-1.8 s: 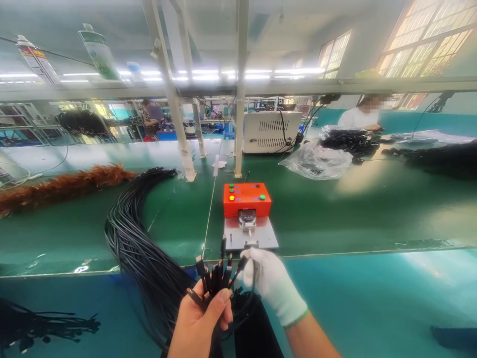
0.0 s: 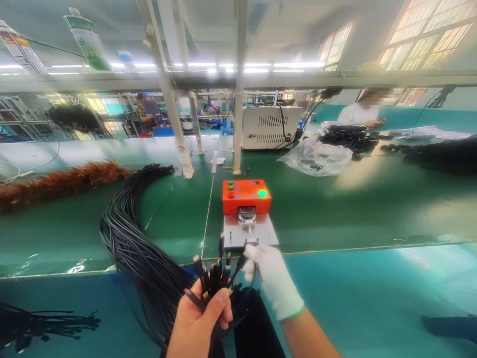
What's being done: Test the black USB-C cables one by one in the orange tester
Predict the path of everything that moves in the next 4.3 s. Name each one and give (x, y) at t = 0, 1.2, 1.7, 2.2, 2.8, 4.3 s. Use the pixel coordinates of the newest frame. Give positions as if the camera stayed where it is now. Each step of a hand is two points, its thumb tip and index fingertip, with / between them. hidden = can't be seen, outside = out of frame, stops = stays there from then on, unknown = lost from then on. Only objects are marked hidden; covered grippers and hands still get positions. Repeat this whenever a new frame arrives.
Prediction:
bundle of black USB-C cables: (148, 266) (145, 270) (147, 266) (145, 270) stops
right hand: (246, 244)/(249, 255) (250, 247)/(246, 258) (250, 244)/(245, 253) (250, 252)/(248, 264) (259, 258)/(252, 267) (261, 261)/(261, 268)

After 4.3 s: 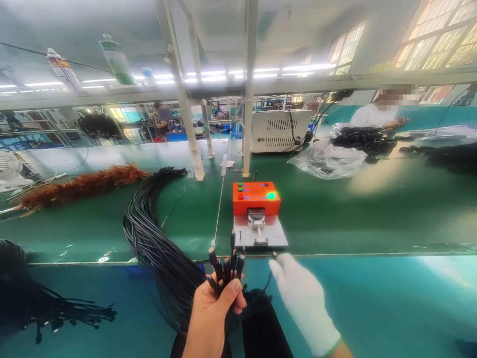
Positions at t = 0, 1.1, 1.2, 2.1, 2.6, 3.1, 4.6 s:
black USB-C cable: (270, 274) (260, 268) (260, 267) hidden hidden hidden hidden
left hand: (241, 276)/(243, 279) (230, 271)/(235, 270) (229, 270)/(234, 268) (230, 269)/(233, 269) (233, 269)/(236, 267) (239, 270)/(238, 271) (231, 272)/(231, 269)
right hand: (271, 260)/(271, 267) (260, 245)/(259, 257) (259, 244)/(259, 256) (260, 256)/(253, 268) (258, 249)/(256, 259) (256, 249)/(255, 259) (260, 246)/(254, 256)

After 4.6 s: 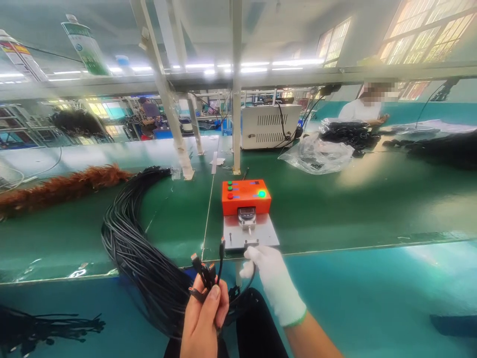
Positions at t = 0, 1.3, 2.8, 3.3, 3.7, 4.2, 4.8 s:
bundle of black USB-C cables: (146, 267) (146, 270) (142, 274) (137, 278) (137, 272) (142, 264) (142, 263)
black USB-C cable: hidden hidden hidden (238, 287) (257, 278) (252, 270) (251, 271)
left hand: (219, 281)/(220, 276) (225, 288)/(231, 290) (234, 290)/(245, 287) (225, 282)/(232, 286) (215, 276)/(225, 282) (216, 278)/(227, 277) (225, 275)/(233, 276)
right hand: (250, 248)/(245, 259) (248, 251)/(248, 262) (254, 279)/(246, 278) (242, 276)/(239, 284) (258, 254)/(257, 271) (252, 246)/(252, 261) (250, 251)/(251, 264)

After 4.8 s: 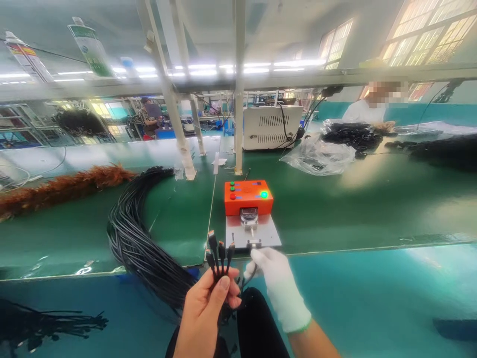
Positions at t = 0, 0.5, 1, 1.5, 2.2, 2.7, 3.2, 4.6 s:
left hand: (229, 274)/(237, 276) (230, 276)/(237, 277) (225, 276)/(234, 272) (229, 274)/(234, 265) (234, 276)/(239, 274) (225, 276)/(232, 272) (228, 276)/(233, 267) (234, 283)/(239, 278)

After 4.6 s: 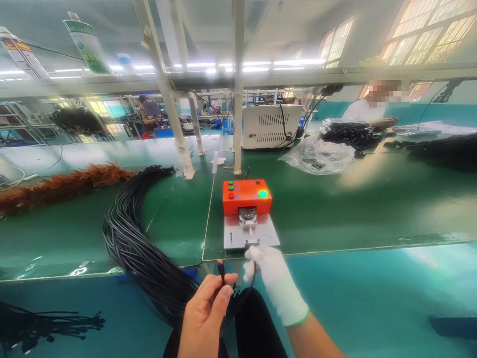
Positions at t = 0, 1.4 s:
black USB-C cable: (222, 275) (255, 272)
left hand: (231, 284)/(237, 278) (235, 288)/(237, 294)

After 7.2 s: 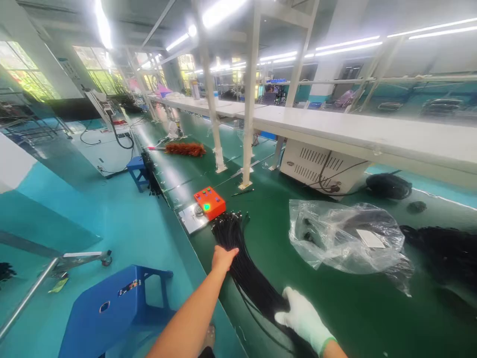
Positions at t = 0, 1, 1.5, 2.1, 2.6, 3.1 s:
bundle of black USB-C cables: (255, 283) (306, 323) (277, 295) (324, 334) (341, 342) outside
left hand: (230, 247)/(226, 245) (313, 346)/(313, 334) outside outside outside (321, 301)/(319, 293)
right hand: (282, 315)/(282, 296) outside outside outside outside outside

